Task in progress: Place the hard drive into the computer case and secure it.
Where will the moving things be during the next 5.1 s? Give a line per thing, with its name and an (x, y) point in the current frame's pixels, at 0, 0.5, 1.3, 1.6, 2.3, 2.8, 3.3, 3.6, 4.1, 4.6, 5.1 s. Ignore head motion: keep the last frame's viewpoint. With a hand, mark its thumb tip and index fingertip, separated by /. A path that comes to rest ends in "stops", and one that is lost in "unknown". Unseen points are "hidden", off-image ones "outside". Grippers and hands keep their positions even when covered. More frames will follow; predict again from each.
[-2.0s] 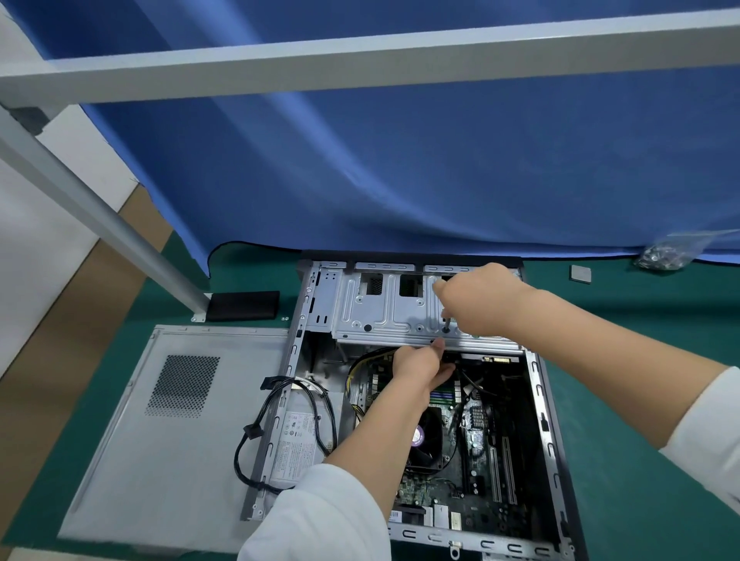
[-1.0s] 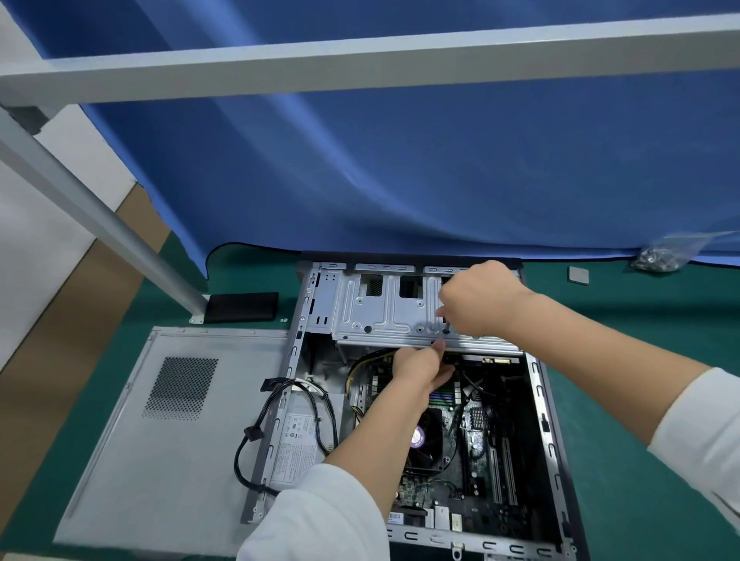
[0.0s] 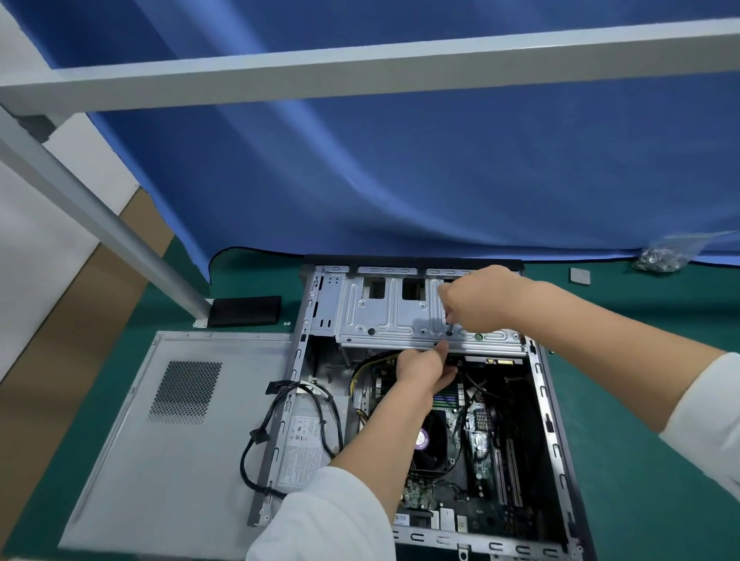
silver screwdriver: (449, 324) (426, 336) (381, 361) (247, 356) (256, 450) stops
black SATA power cable: (289, 426) (289, 426) (289, 426) (289, 426) (293, 437) (304, 398) (355, 358) (350, 346) (336, 361) (366, 357) (376, 373)
left hand: (446, 343)/(443, 351) (447, 344)/(440, 353) (366, 349)/(391, 356) (237, 345)/(256, 356) (255, 455)/(246, 470) (229, 372)/(240, 369) (352, 355)/(371, 376) (347, 328)/(368, 326) (324, 322)/(337, 306) (322, 333)/(323, 355) (313, 339)/(323, 345)
right hand: (450, 305)/(456, 304) (444, 311)/(457, 311) (390, 384)/(393, 376) (316, 413)/(349, 366) (319, 418)/(340, 418) (335, 387)/(344, 406) (367, 340)/(367, 353) (361, 365)/(357, 366) (343, 393)/(351, 358) (381, 370)/(383, 358) (434, 346)/(432, 346)

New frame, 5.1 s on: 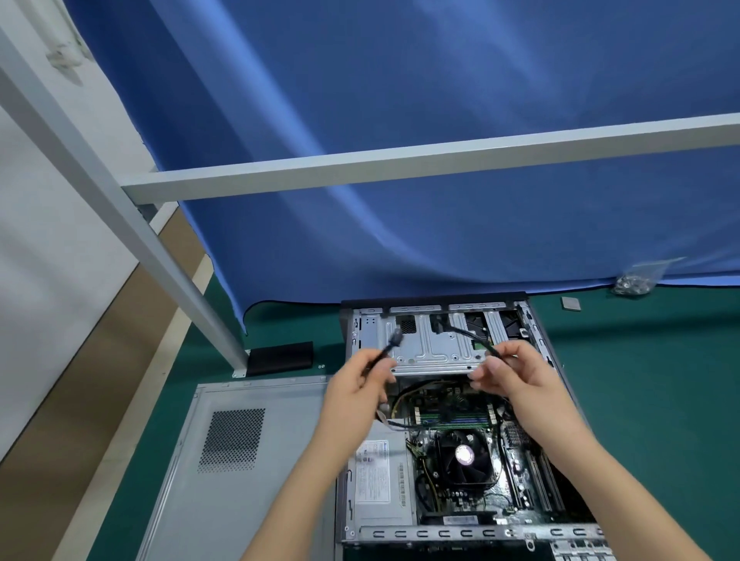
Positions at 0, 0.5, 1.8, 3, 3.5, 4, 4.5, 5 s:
black SATA power cable: (445, 382) (436, 384) (472, 412) (471, 411) (472, 409) (466, 414) (433, 393) (458, 415)
left hand: (388, 361)/(397, 365) (368, 358)/(380, 359) (419, 398)/(416, 401) (418, 399)/(415, 405) (419, 399)/(415, 404) (424, 398)/(419, 403) (437, 406)/(425, 412) (440, 411)/(430, 421)
right hand: (484, 358)/(483, 357) (486, 377)/(494, 374) (524, 387)/(509, 394) (526, 384)/(512, 390) (527, 380)/(513, 392) (516, 405)/(531, 399) (441, 399)/(440, 384) (479, 407)/(478, 385)

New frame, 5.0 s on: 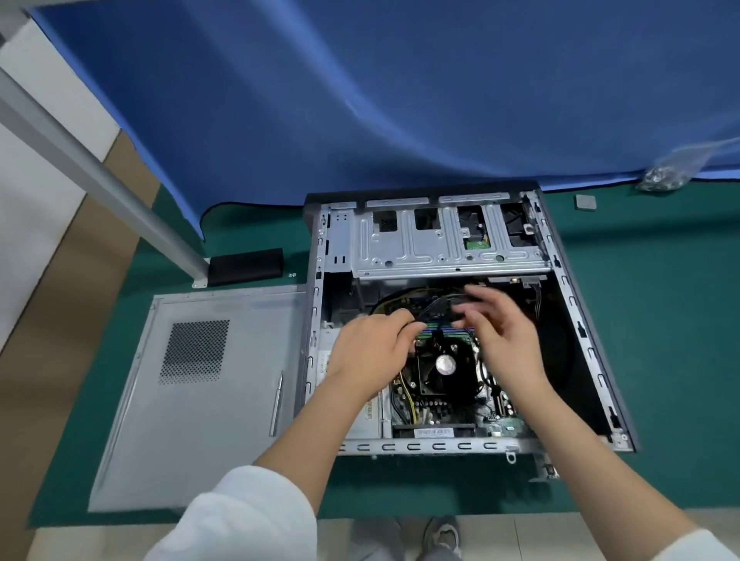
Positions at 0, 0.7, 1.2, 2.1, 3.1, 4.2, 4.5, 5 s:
black SATA power cable: (437, 318) (440, 344) (447, 307) (443, 332) (432, 319) (422, 327) stops
left hand: (420, 318)/(409, 330) (431, 297)/(438, 317) (426, 297)/(432, 313) (425, 318)/(407, 313) (397, 300)/(389, 318) (421, 318)/(401, 325) stops
right hand: (468, 313)/(468, 287) (452, 309)/(451, 315) (466, 303)/(465, 314) (444, 346)/(466, 360) (436, 318)/(434, 328) (443, 310)/(439, 301) (442, 309)/(439, 299) (447, 302)/(441, 298)

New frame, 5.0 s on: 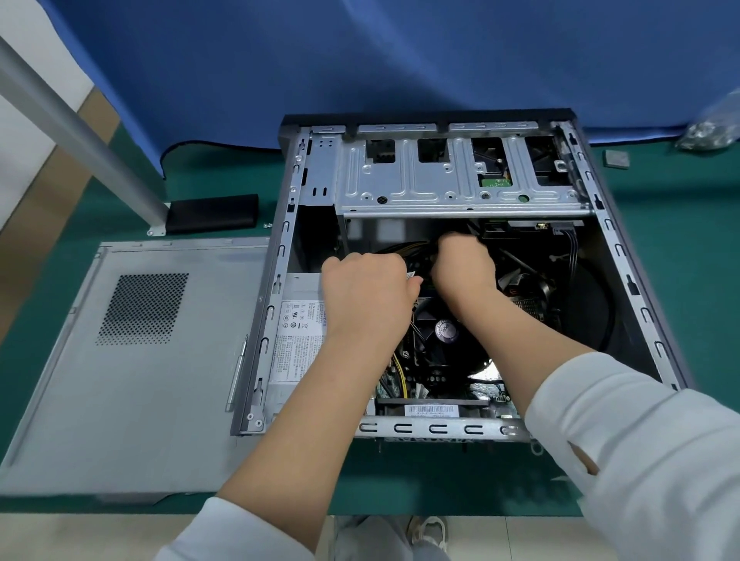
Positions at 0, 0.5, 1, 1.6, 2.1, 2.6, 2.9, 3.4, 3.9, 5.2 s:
silver screwdriver: (236, 375) (236, 375) (236, 375) (236, 375) (236, 375) (236, 375) (236, 374) (236, 373) (233, 306) (335, 175)
black SATA power cable: (424, 285) (419, 284) (416, 286) (416, 280) (416, 279) (427, 299) (423, 301) (412, 303) (422, 287) (429, 295)
left hand: (416, 267)/(394, 277) (405, 263)/(393, 275) (418, 278)/(395, 286) (410, 271)/(396, 278) (408, 271)/(397, 275) (413, 267)/(401, 277) (266, 254)/(287, 234) (238, 370)/(229, 359) (229, 302)/(237, 303) (251, 246)/(259, 243)
right hand: (453, 259)/(445, 255) (440, 266)/(433, 267) (430, 266)/(425, 264) (432, 277)/(429, 276) (429, 274)/(425, 277) (434, 324)/(413, 292) (449, 316)/(413, 285) (422, 311)/(426, 308) (430, 293)/(437, 274) (319, 187)/(327, 191)

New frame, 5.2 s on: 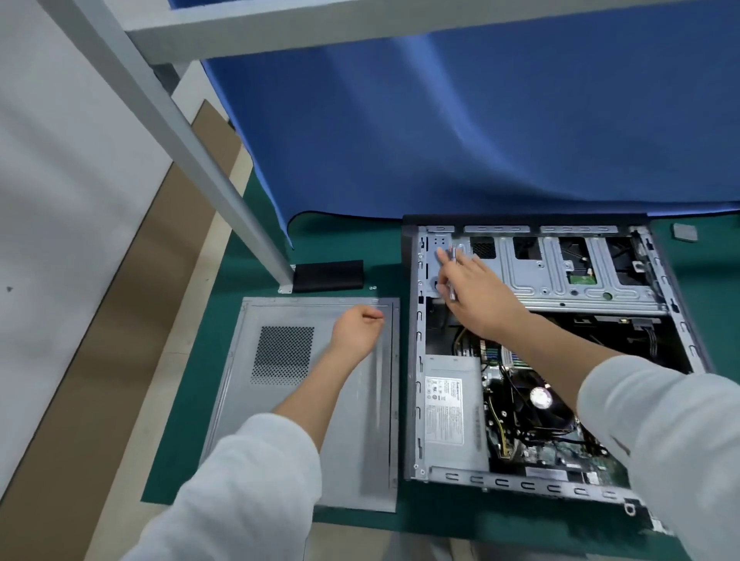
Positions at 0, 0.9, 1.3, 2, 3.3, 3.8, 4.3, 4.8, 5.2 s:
silver screwdriver: (453, 275) (453, 275) (458, 270) (697, 433) (722, 495) (731, 500) outside outside outside
hinged metal expansion slot bracket: (657, 518) (657, 518) (657, 518) (657, 518) (688, 525) (707, 542) outside stops
small silver screw: (372, 288) (377, 273) (380, 265) hidden hidden hidden (687, 515) (675, 541) outside
left hand: (378, 319)/(382, 316) (371, 283)/(372, 284) (380, 266)/(380, 265) (619, 430)/(628, 440) (649, 465)/(630, 458) (705, 489)/(729, 491) (680, 521)/(680, 506) (665, 541)/(684, 542) (674, 556)/(691, 557)
right hand: (440, 284)/(442, 281) (443, 290)/(442, 272) (442, 284)/(436, 271) (658, 434)/(660, 437) (705, 513)/(670, 467) (689, 536)/(670, 473) (731, 550)/(717, 488) outside outside

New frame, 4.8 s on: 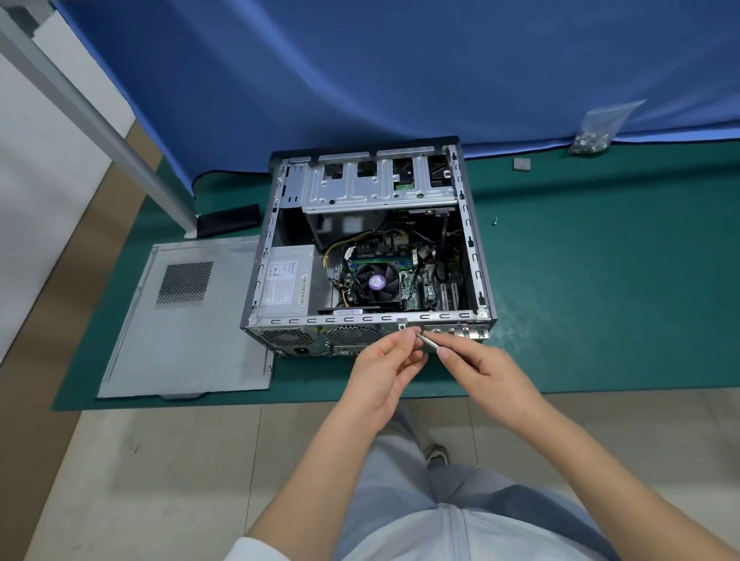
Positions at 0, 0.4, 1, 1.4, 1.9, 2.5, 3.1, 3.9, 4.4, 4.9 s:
silver screwdriver: (430, 342) (433, 355) (457, 380) (464, 373) (464, 367) (465, 373) (463, 371) (460, 370) (467, 370) (469, 372)
small silver screw: (415, 332) (422, 346) hidden hidden hidden hidden hidden hidden hidden hidden
left hand: (412, 336)/(423, 333) (417, 345)/(425, 341) (450, 339)/(458, 336) (460, 332)/(469, 331) (457, 333)/(467, 333) (466, 338)/(472, 335) (470, 339)/(473, 341) (463, 341)/(470, 344) (470, 340)/(471, 341) (465, 332)/(457, 338)
right hand: (436, 349)/(416, 332) (439, 358)/(430, 360) (448, 381)/(448, 386) (443, 376)/(462, 378) (442, 372)/(462, 374) (455, 367)/(453, 371) (451, 372)/(462, 374) (457, 371)/(449, 372) (458, 367)/(455, 371) (450, 361)/(460, 364)

